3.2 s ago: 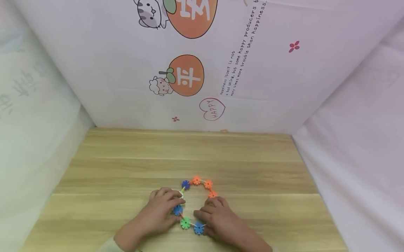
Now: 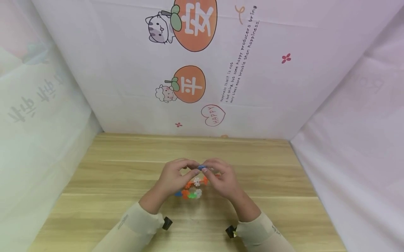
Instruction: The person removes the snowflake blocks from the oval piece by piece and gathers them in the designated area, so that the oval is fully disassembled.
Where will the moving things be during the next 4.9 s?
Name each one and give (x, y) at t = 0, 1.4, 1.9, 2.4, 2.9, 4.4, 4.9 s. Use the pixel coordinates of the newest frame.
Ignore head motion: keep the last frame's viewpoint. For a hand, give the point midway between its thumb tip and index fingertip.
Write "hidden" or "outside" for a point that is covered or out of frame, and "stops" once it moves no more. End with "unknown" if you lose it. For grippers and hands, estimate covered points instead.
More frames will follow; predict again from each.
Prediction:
blue snowflake block: (202, 167) (175, 162) (161, 169) (161, 170) hidden (161, 171) (161, 171)
white snowflake block: hidden (211, 168) (210, 170) (210, 169) (208, 169) (203, 170) (191, 164)
left hand: (204, 170) (177, 162) (162, 168) (161, 169) (176, 162) (203, 172) (192, 165)
right hand: (206, 170) (212, 170) (211, 171) (210, 171) (208, 171) (213, 173) (218, 173)

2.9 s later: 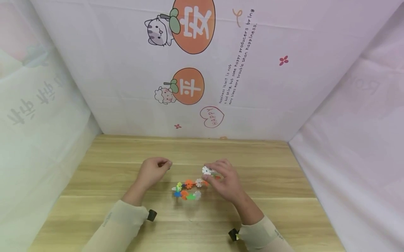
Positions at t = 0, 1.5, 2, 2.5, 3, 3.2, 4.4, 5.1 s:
white snowflake block: (206, 170) (202, 172) (190, 165) (165, 162) (152, 166) (151, 168) hidden (152, 173)
left hand: (175, 164) (201, 174) (191, 166) (166, 162) (152, 166) (151, 169) (166, 165) (204, 171)
right hand: (207, 172) (212, 174) (217, 174) (218, 173) (217, 172) (217, 172) (215, 173) (213, 174)

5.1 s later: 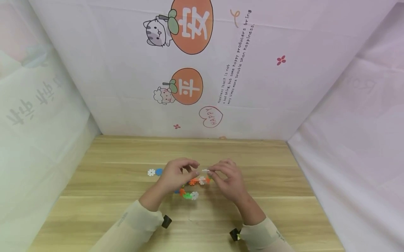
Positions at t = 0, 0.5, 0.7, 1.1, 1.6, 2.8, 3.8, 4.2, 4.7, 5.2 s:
white snowflake block: (206, 170) (205, 171) (204, 171) (203, 171) (202, 170) (154, 165) (141, 171) (144, 173) stops
left hand: (203, 170) (206, 173) (206, 173) (205, 172) (202, 169) (155, 164) (142, 171) (143, 173) (150, 169) (179, 169)

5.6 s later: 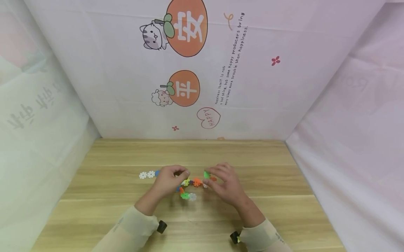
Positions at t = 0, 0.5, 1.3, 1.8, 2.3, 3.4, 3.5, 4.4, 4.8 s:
multicolored snowflake block chain: (193, 185) (198, 184) (201, 183) (201, 183) (197, 181) stops
green snowflake block: (207, 175) (207, 176) (205, 176) (205, 176) (190, 165) (144, 167) (142, 169) (136, 174) (136, 174)
left hand: (194, 174) (203, 178) (204, 179) (204, 179) (189, 169) (143, 167) (141, 168) (136, 174) (136, 173)
right hand: (208, 178) (207, 178) (212, 180) (213, 181) (219, 178) stops

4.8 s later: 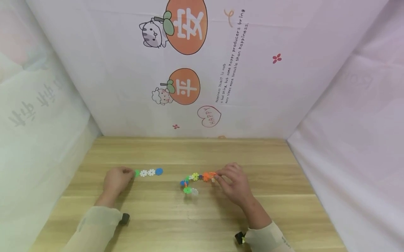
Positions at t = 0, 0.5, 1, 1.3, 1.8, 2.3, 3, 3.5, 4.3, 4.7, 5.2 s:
multicolored snowflake block chain: (197, 178) (198, 179) (198, 180) (198, 180) (198, 180) (203, 181) (206, 180) (203, 181) (201, 183) (200, 180) (202, 178)
orange snowflake block: (211, 174) (211, 174) (210, 174) (210, 175) (208, 175) (205, 175) (206, 174) (205, 174) (202, 174) (188, 161) (168, 165)
left hand: (137, 172) (157, 166) (183, 169) (193, 170) (204, 171) (207, 175) (206, 175) (206, 175) (203, 176) (189, 164) (169, 167)
right hand: (218, 177) (217, 177) (217, 176) (216, 176) (214, 176) (212, 177) (210, 178) (208, 179) (206, 180) (212, 180) (215, 179)

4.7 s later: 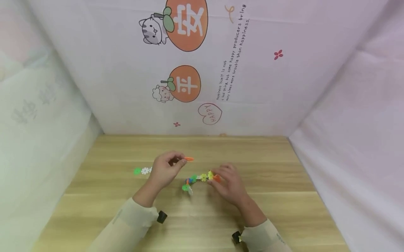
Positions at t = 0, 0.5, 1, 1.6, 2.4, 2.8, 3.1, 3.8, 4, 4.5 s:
multicolored snowflake block chain: (201, 178) (203, 176) (203, 176) (202, 176) (201, 177) (201, 177) (201, 178) (211, 179) (211, 179) (206, 179)
orange snowflake block: (189, 159) (169, 163) (161, 175) stops
left hand: (190, 162) (170, 165) (163, 174) (161, 176) (171, 168) (188, 171) (199, 173) (208, 178) (206, 177) (203, 177)

